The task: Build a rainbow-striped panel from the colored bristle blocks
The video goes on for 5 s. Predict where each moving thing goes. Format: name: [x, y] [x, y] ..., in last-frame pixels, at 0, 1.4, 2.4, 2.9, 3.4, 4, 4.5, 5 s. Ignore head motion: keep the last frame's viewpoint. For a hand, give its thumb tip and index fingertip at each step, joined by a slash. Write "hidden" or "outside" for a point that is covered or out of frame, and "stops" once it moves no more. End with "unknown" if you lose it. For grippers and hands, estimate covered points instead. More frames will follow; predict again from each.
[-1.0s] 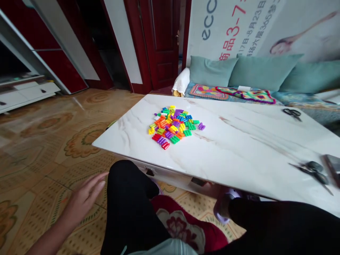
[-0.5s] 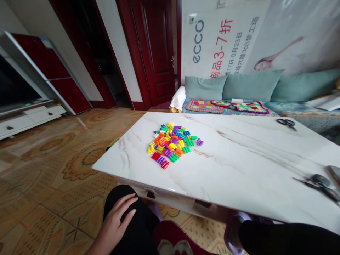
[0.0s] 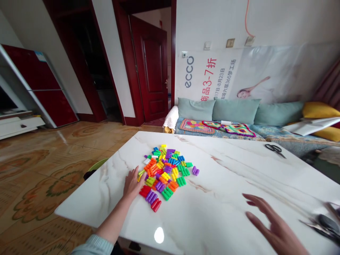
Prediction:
pile of colorful blocks: [165, 174] [184, 175] [188, 175] [190, 176] [192, 180] [189, 180] [187, 181] [189, 178]
left hand: [144, 173]/[139, 167] [162, 150]/[163, 151] unknown
right hand: [246, 211]/[244, 198] [205, 179]/[210, 172] [208, 179]/[212, 173] [207, 178]/[212, 172] [206, 178]/[212, 172] [206, 177]/[211, 173] [199, 201]/[207, 183] [195, 208]/[198, 195]

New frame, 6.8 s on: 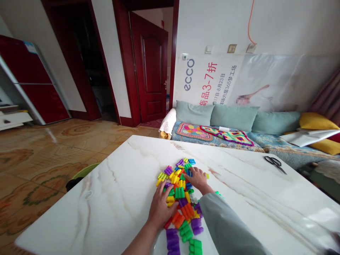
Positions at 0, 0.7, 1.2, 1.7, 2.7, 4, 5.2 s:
pile of colorful blocks: [180, 195] [182, 198] [184, 204] [186, 205] [181, 195] stops
left hand: [174, 202]/[173, 186] [173, 202]/[173, 187] [174, 200]/[173, 187] outside/[182, 241] [165, 204]/[160, 189] [167, 206]/[164, 191] [188, 220]/[190, 204]
right hand: [185, 174]/[188, 170] [178, 200]/[180, 185] [194, 198]/[194, 188] [193, 254]/[208, 227] [206, 177]/[207, 173] [185, 236]/[191, 214] [207, 219]/[205, 215]

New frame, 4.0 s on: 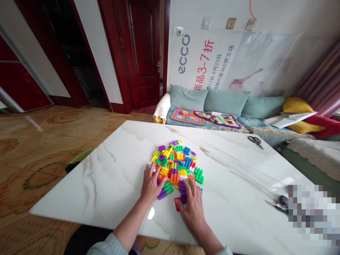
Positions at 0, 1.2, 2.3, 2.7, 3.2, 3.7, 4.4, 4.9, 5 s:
purple block: hidden hidden [199, 154] [185, 150] [198, 146] stops
left hand: [164, 177]/[161, 166] [182, 185]/[184, 173] [170, 193]/[173, 176] [170, 193]/[172, 176] stops
right hand: [179, 196]/[185, 180] [197, 183]/[195, 181] [202, 154]/[201, 154] [185, 150]/[184, 151] [200, 147]/[199, 146] [201, 155]/[202, 152] [196, 179]/[196, 177] [196, 195]/[194, 192] [196, 195]/[193, 192]

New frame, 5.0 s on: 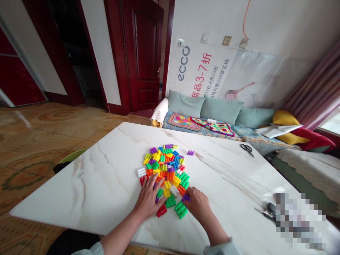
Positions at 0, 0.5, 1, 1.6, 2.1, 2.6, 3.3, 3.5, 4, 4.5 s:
purple block: [186, 198] [196, 174] [196, 161] [193, 157] [183, 152] [187, 153] [192, 153] stops
right hand: [188, 201]/[186, 197] [198, 173]/[198, 170] [201, 163]/[199, 158] [195, 158]/[194, 156] [185, 153]/[184, 152] [189, 151]/[188, 149] [194, 156]/[191, 150] [195, 156]/[191, 150] [193, 155]/[190, 149] [170, 147]/[167, 141]

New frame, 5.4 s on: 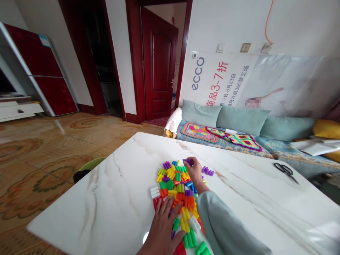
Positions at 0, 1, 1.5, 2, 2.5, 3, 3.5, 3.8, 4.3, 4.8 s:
purple block: [188, 161] [196, 229] [197, 238] [228, 222] [218, 185] [203, 175] [202, 173] stops
purple block: hidden [181, 220] [180, 200] [181, 185] stops
purple block: hidden hidden hidden hidden [190, 193] [190, 193] [190, 193] [190, 193] [190, 193] [189, 202]
left hand: [181, 232]/[180, 205] [193, 233]/[189, 227] [184, 212]/[182, 199] [172, 232]/[174, 208] [168, 226]/[172, 204] [167, 225]/[171, 204] [168, 227]/[172, 204] [168, 227]/[172, 205] [169, 228]/[172, 205] [170, 229]/[172, 205]
right hand: [184, 162]/[186, 160] [201, 236]/[201, 226] [202, 243]/[200, 230] [232, 230]/[232, 225] [220, 188]/[218, 185] [205, 177]/[205, 175] [206, 181]/[202, 179] [205, 180]/[201, 177] [203, 184]/[200, 182] [191, 210]/[182, 199]

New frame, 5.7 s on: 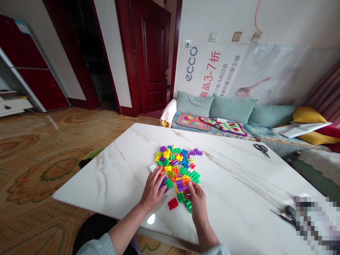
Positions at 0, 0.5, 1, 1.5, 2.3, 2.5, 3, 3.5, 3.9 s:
orange block: [186, 182] [181, 191] [206, 190] [209, 174] [200, 156] [200, 155] stops
purple block: [181, 186] [177, 197] [172, 173] [175, 180] stops
left hand: [165, 185]/[167, 173] [177, 190]/[176, 187] [172, 175]/[172, 167] [169, 191]/[169, 174] [168, 191]/[169, 174] [169, 191]/[170, 174] [168, 191]/[170, 174] [169, 191]/[170, 174] [166, 186]/[170, 174]
right hand: [188, 182]/[186, 183] [182, 193]/[181, 190] [209, 191]/[205, 191] [210, 174]/[210, 174] [203, 163]/[200, 162] [202, 163]/[198, 159] [200, 163]/[197, 157] [200, 166]/[199, 161] [202, 183]/[201, 176]

